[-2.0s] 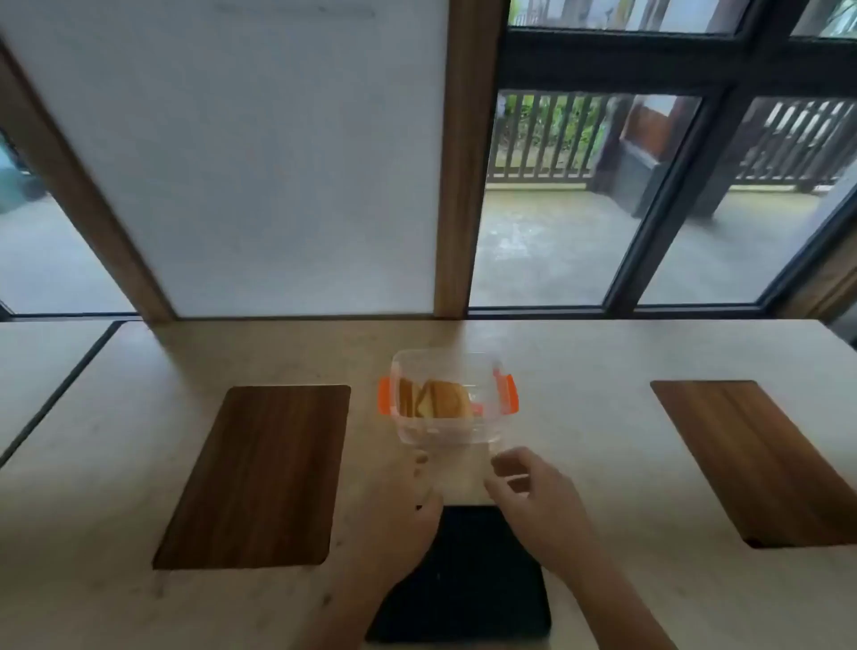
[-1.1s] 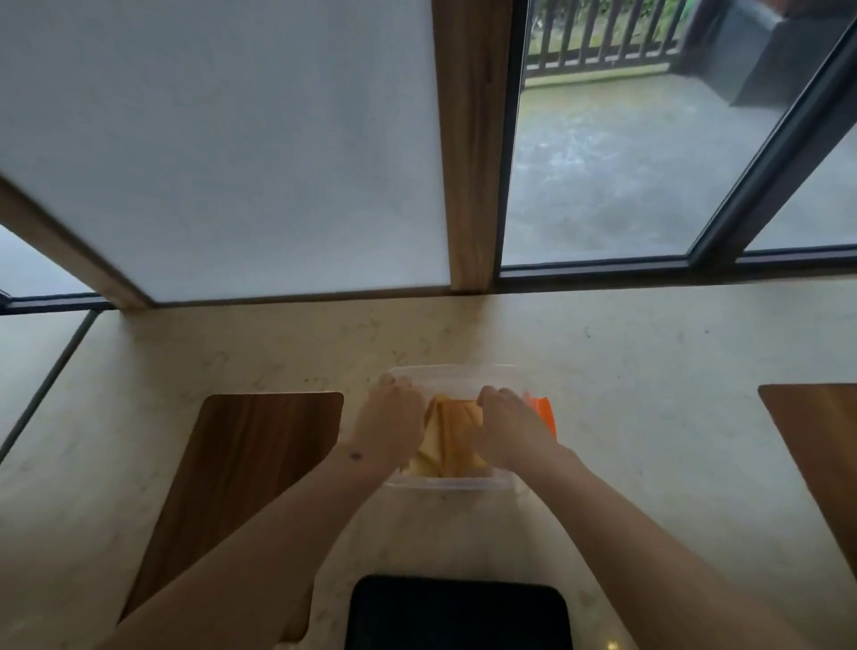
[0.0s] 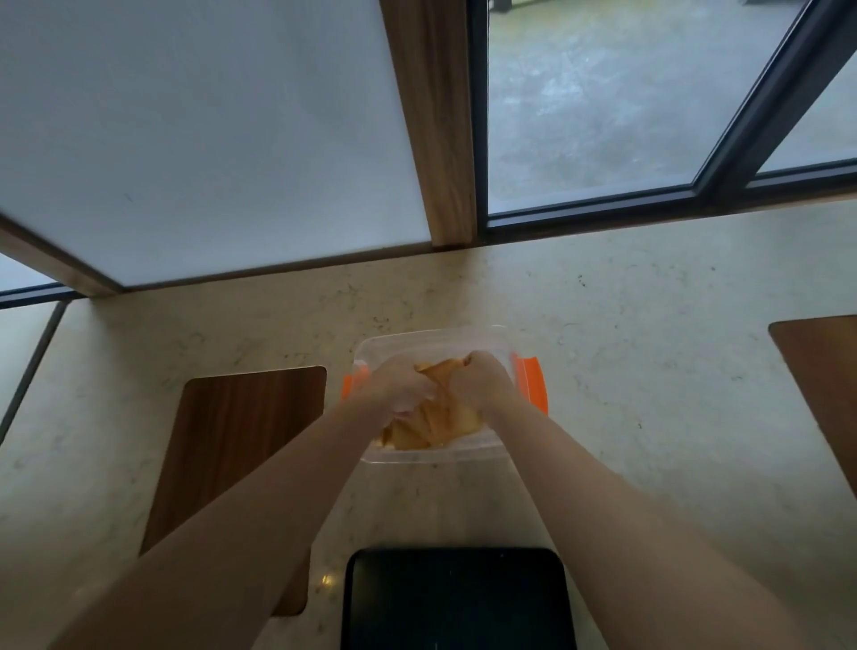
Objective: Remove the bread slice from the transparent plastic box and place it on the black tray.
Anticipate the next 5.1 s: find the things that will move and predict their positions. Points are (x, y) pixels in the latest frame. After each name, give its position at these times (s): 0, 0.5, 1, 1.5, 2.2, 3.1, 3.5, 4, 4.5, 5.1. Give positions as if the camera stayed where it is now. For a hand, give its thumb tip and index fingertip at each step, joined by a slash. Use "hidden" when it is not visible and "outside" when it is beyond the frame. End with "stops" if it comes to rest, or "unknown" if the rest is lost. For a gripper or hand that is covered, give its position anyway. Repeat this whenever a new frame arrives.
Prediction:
brown crust bread slice: (449, 399) (417, 452) outside outside stops
pale bread slice: (408, 433) (408, 433) (408, 433) (408, 433) (432, 400) (436, 385) (405, 596) outside stops
pale bread slice: (389, 425) (389, 425) (389, 425) (389, 425) (389, 425) (389, 425) (389, 425) (389, 425) (402, 408) (413, 390)
left hand: (439, 388)/(435, 380) (397, 432)/(394, 416) outside/(348, 641) (336, 623)/(334, 617) (408, 416)/(411, 407) (415, 382)/(401, 368) (374, 596)/(366, 589) outside (399, 424)/(400, 410) (416, 410)/(402, 393)
right hand: (453, 374)/(452, 378) (439, 418)/(439, 401) (404, 641)/(413, 618) (397, 635)/(410, 606) (454, 394)/(454, 388) (464, 366)/(465, 347) (437, 590)/(438, 568) (439, 647)/(448, 622) (423, 411)/(419, 408) (422, 413)/(416, 414)

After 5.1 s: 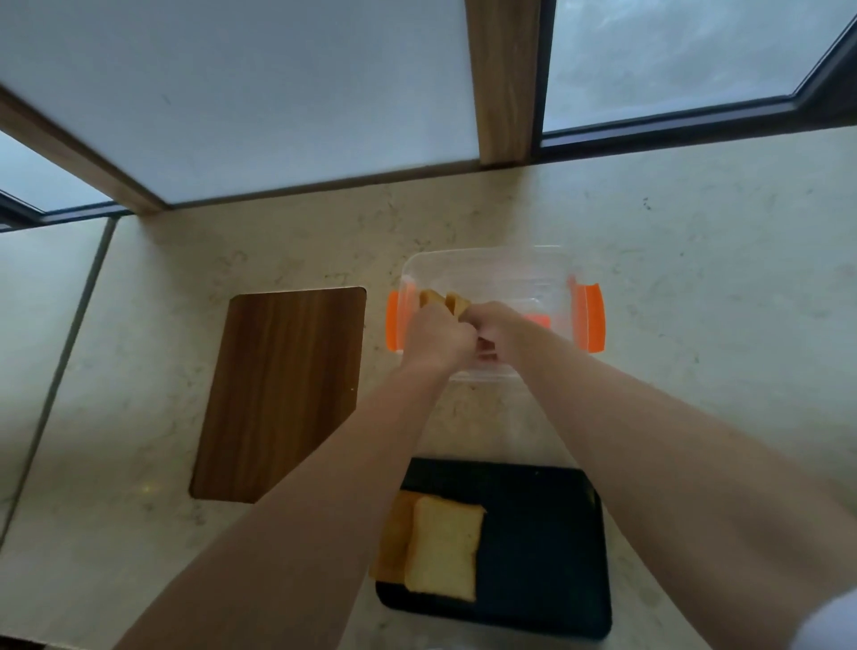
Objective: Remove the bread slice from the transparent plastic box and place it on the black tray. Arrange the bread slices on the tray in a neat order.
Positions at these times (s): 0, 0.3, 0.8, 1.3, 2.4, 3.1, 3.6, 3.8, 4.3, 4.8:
pale bread slice: (443, 547) (443, 547) (443, 547) (443, 547) (443, 547) (443, 547) (443, 547) (443, 547) (443, 547) (424, 545)
pale bread slice: (457, 308) (468, 297) (490, 487) (493, 554) (494, 546) (494, 546) (494, 546) (494, 546) (479, 575) (499, 546)
pale bread slice: (428, 299) (428, 299) (428, 299) (428, 299) (447, 301) (526, 415) (567, 589) (568, 606) stops
left hand: (460, 327)/(445, 310) (460, 308)/(454, 306) (463, 477)/(463, 458) (471, 525)/(456, 508) (451, 323)/(452, 323) (498, 414)/(494, 382) (539, 568)/(537, 549) (524, 568)/(520, 532) (386, 601)/(390, 593) (394, 590)/(392, 492)
right hand: (464, 333)/(458, 334) (470, 314)/(466, 312) (522, 485)/(520, 476) (528, 539)/(536, 526) (462, 333)/(459, 332) (536, 381)/(539, 366) (578, 554)/(591, 526) (599, 562)/(605, 529) (490, 576)/(492, 534) (430, 601)/(441, 483)

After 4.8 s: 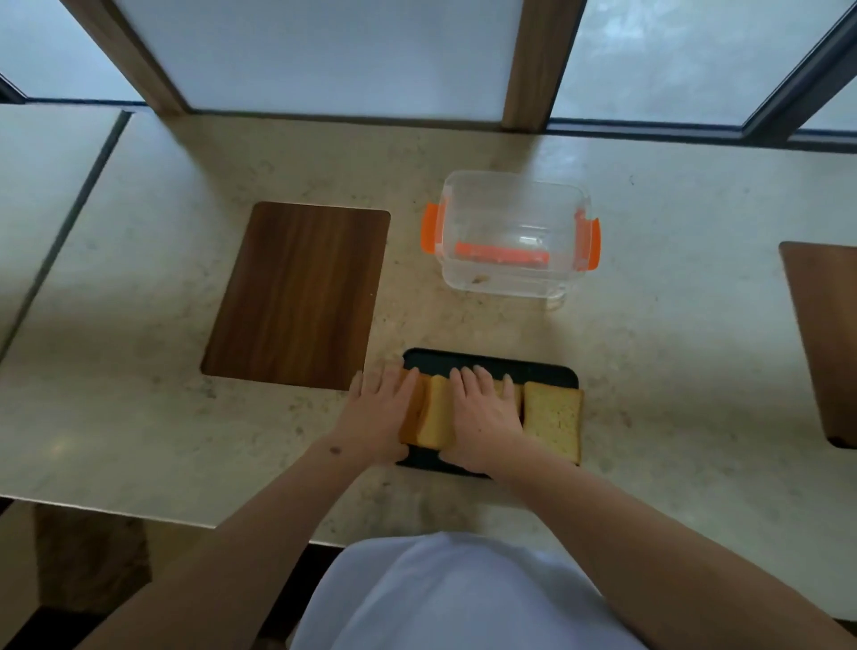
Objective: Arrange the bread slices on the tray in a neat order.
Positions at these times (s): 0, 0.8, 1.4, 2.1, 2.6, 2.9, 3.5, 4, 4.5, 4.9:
brown crust bread slice: (412, 409) (427, 403) (418, 402) (399, 402) (402, 392) (405, 392) (413, 393) stops
pale bread slice: (435, 411) (451, 406) (446, 408) (428, 401) (436, 405) (443, 412) (447, 409) (442, 398) stops
pale bread slice: (506, 399) (513, 404) (519, 407) (506, 398) (487, 409) (476, 415) (481, 412) (499, 416) (506, 422) (510, 419)
pale bread slice: (552, 421) (552, 421) (552, 421) (552, 421) (552, 421) (552, 421) (552, 421) (582, 413) (562, 425) (558, 424)
left hand: (404, 448)/(412, 367) (415, 436)/(429, 365) (404, 436)/(424, 358) (391, 400)/(384, 391) (411, 387)/(393, 367) (433, 440)/(447, 364) (451, 441)/(453, 368) (472, 463)/(496, 413) (485, 460)/(505, 390) (486, 450)/(514, 377)
right hand: (437, 454)/(454, 364) (454, 446)/(466, 366) (446, 450)/(459, 370) (432, 442)/(443, 366) (442, 445)/(465, 361) (477, 458)/(479, 373) (473, 453)/(488, 376) (496, 456)/(523, 374) (540, 464)/(549, 378) (540, 462)/(542, 379)

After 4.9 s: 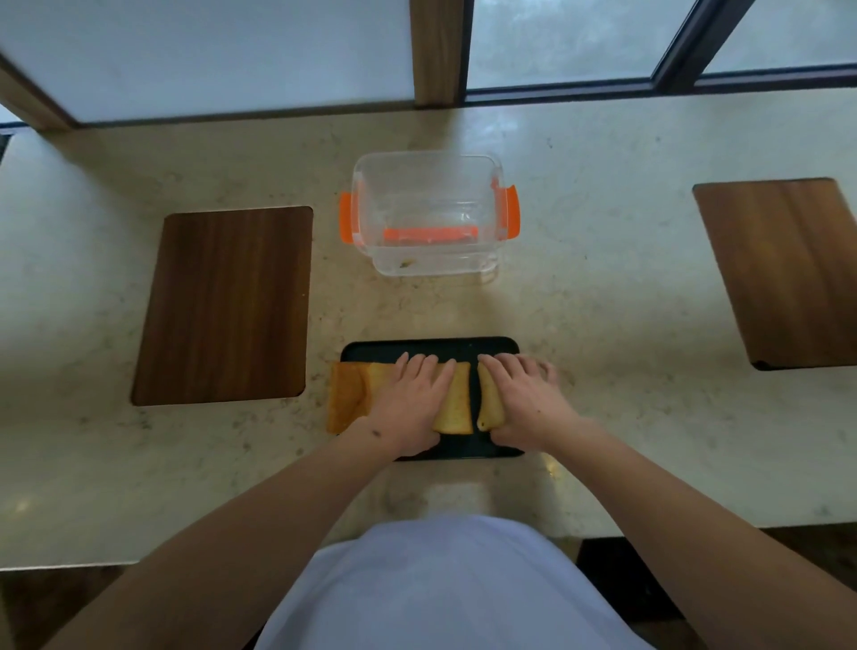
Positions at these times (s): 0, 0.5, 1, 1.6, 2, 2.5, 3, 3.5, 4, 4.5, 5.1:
brown crust bread slice: (348, 397) (348, 397) (348, 397) (348, 397) (348, 397) (348, 397) (358, 401) (359, 398) (361, 395) (355, 396) (362, 415)
pale bread slice: (379, 386) (379, 386) (379, 386) (400, 398) (400, 395) (404, 395) (398, 397) stops
pale bread slice: (453, 398) (447, 399) (448, 398) (444, 395) (444, 395) (444, 395) (434, 397) (433, 398) (433, 399) (432, 395) (431, 390)
left hand: (436, 432)/(453, 356) (438, 431)/(452, 356) (445, 434)/(453, 355) (418, 432)/(404, 348) (430, 430)/(425, 352) (432, 430)/(430, 352) (375, 443)/(371, 352) (386, 438)/(389, 356) (370, 434)/(357, 339) (355, 438)/(342, 349) (386, 356)/(365, 328)
right hand: (489, 435)/(482, 353) (473, 438)/(467, 359) (479, 438)/(472, 355) (496, 439)/(500, 352) (493, 435)/(469, 353) (498, 432)/(472, 354) (436, 436)/(427, 349) (435, 436)/(425, 353) (428, 437)/(420, 347) (418, 435)/(401, 353) (413, 399)/(435, 344)

